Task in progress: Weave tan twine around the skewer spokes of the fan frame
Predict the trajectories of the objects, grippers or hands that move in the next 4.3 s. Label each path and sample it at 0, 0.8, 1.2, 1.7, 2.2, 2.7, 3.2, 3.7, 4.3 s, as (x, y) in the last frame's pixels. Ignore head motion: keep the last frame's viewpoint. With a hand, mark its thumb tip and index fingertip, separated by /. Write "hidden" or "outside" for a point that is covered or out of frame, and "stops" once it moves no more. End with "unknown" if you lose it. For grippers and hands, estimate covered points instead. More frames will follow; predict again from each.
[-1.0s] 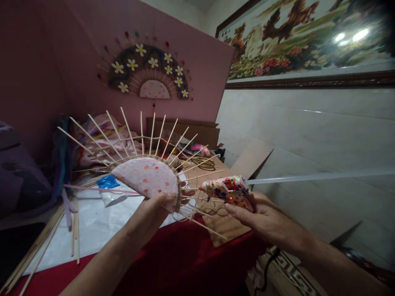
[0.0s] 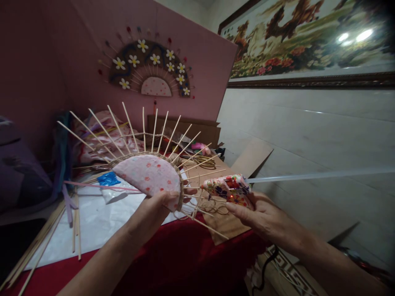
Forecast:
floral hot glue gun: (229, 187) (231, 188) (231, 188) (231, 188) (231, 190) (234, 188) (281, 155) (231, 181) (224, 185)
left hand: (178, 194)/(193, 191) (178, 195)/(192, 191) (178, 195)/(192, 190) (178, 194)/(192, 189) (178, 194)/(193, 189) (178, 194)/(192, 187) (175, 192)/(191, 188) (170, 189)/(185, 186) (170, 190)/(184, 187)
right hand: (231, 208)/(222, 205) (234, 211)/(218, 202) (234, 213)/(219, 201) (234, 210)/(217, 199) (233, 209)/(219, 200) (231, 207)/(221, 203) (263, 172)/(256, 175) (237, 185)/(229, 177) (218, 177)/(215, 179)

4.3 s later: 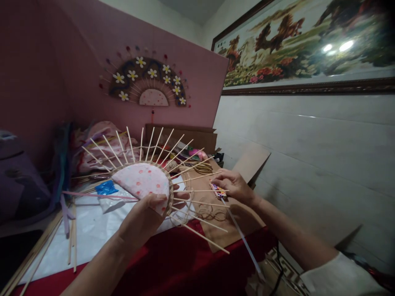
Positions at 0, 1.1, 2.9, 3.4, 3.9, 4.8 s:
left hand: (166, 197)/(180, 194) (165, 199)/(177, 196) (169, 203)/(185, 197) stops
right hand: (214, 183)/(211, 185) (201, 192)/(202, 192) (195, 197)/(198, 195) (194, 199)/(197, 194) (197, 202)/(200, 193) (195, 203)/(199, 193)

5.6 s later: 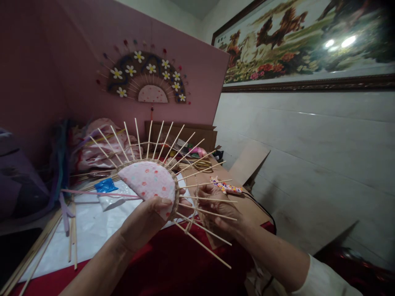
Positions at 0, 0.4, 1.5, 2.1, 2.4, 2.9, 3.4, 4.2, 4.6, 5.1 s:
tan twine: (197, 198) (198, 197) (201, 183) (203, 184) (206, 186) (202, 189) (202, 187) (194, 185) (192, 185) (193, 193)
left hand: (170, 202)/(183, 192) (169, 202)/(181, 193) (164, 198)/(179, 192) (165, 199)/(179, 192) (166, 201)/(181, 195) (168, 206)/(183, 202) (171, 208)/(185, 207) (163, 186)/(171, 183) (163, 186)/(167, 182) (165, 187)/(171, 184)
right hand: (195, 196)/(200, 194) (198, 189)/(201, 191) (221, 162)/(221, 163) (227, 158)/(229, 159) (226, 156)/(225, 157) (199, 169)/(200, 172) (197, 169)/(198, 172) (200, 174)/(200, 176) (223, 161)/(214, 165) (213, 210)/(194, 189)

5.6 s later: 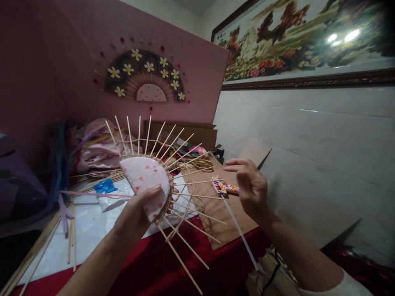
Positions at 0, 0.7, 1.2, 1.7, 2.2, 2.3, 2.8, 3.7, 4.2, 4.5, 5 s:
floral hot glue gun: (222, 187) (222, 187) (259, 168) (224, 186) (221, 187) (221, 188) (221, 188) (222, 189) (225, 187) (222, 188) (231, 179)
right hand: (240, 172)/(225, 171) (231, 191)/(223, 181) (247, 180)/(244, 182) (220, 202)/(208, 191) (215, 200)/(202, 191) (216, 201)/(202, 191) (216, 202)/(204, 195) (217, 202)/(205, 194) (218, 202)/(208, 192) (218, 201)/(208, 195) (225, 194)/(225, 199)

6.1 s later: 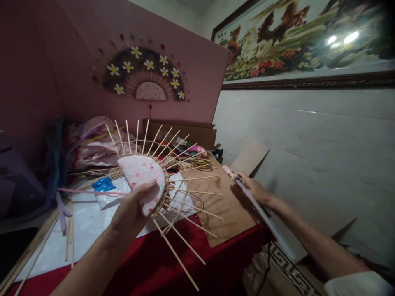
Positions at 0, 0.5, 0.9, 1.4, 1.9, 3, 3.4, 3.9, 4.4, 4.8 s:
pink semicircular fan frame with skewer spokes: (147, 175) (150, 177) (152, 180) stops
floral hot glue gun: (235, 177) (219, 186) (230, 190) stops
tan twine: (187, 192) (187, 192) (193, 192) (196, 190) (196, 189) (195, 190) stops
left hand: (159, 185)/(163, 183) (159, 186)/(164, 183) (157, 188)/(164, 187) (157, 189)/(165, 189) (158, 189)/(166, 189) (160, 190)/(168, 189) (160, 190)/(168, 189) (161, 192)/(170, 188) stops
right hand: (233, 185)/(230, 179) (222, 185)/(217, 176) (194, 197)/(185, 181) (198, 190)/(200, 191) (197, 185)/(198, 187) (194, 188)/(198, 185) (194, 189)/(198, 188) (195, 190)/(198, 192) stops

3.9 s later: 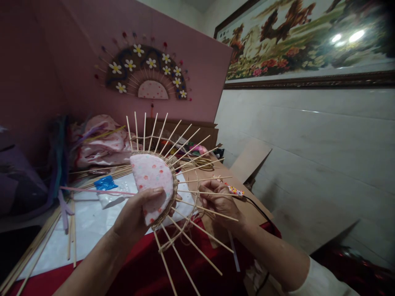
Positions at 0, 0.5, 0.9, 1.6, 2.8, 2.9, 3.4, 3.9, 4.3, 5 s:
pink semicircular fan frame with skewer spokes: (157, 181) (157, 181) (157, 181) (157, 181) (150, 178) (149, 177) (142, 175) (142, 176) (142, 176) (150, 179)
tan twine: (198, 192) (198, 193) (198, 193) (198, 194) (189, 182) (188, 182) (182, 179) (182, 182) (182, 182) (187, 179)
left hand: (164, 191)/(172, 188) (164, 192)/(174, 190) (164, 192)/(173, 191) (164, 192)/(172, 189) (156, 186)/(163, 182) (154, 184)/(161, 180) (155, 182)/(159, 177) (153, 181)/(160, 177) (156, 180)/(159, 176) (153, 182)/(157, 175)
right hand: (197, 190)/(201, 192) (197, 190)/(201, 192) (198, 190)/(200, 192) (198, 189)/(200, 188) (214, 169)/(210, 174) (220, 161)/(215, 168) (234, 159)/(225, 163) (218, 168)/(214, 171) (217, 168)/(213, 172) (213, 170)/(210, 174)

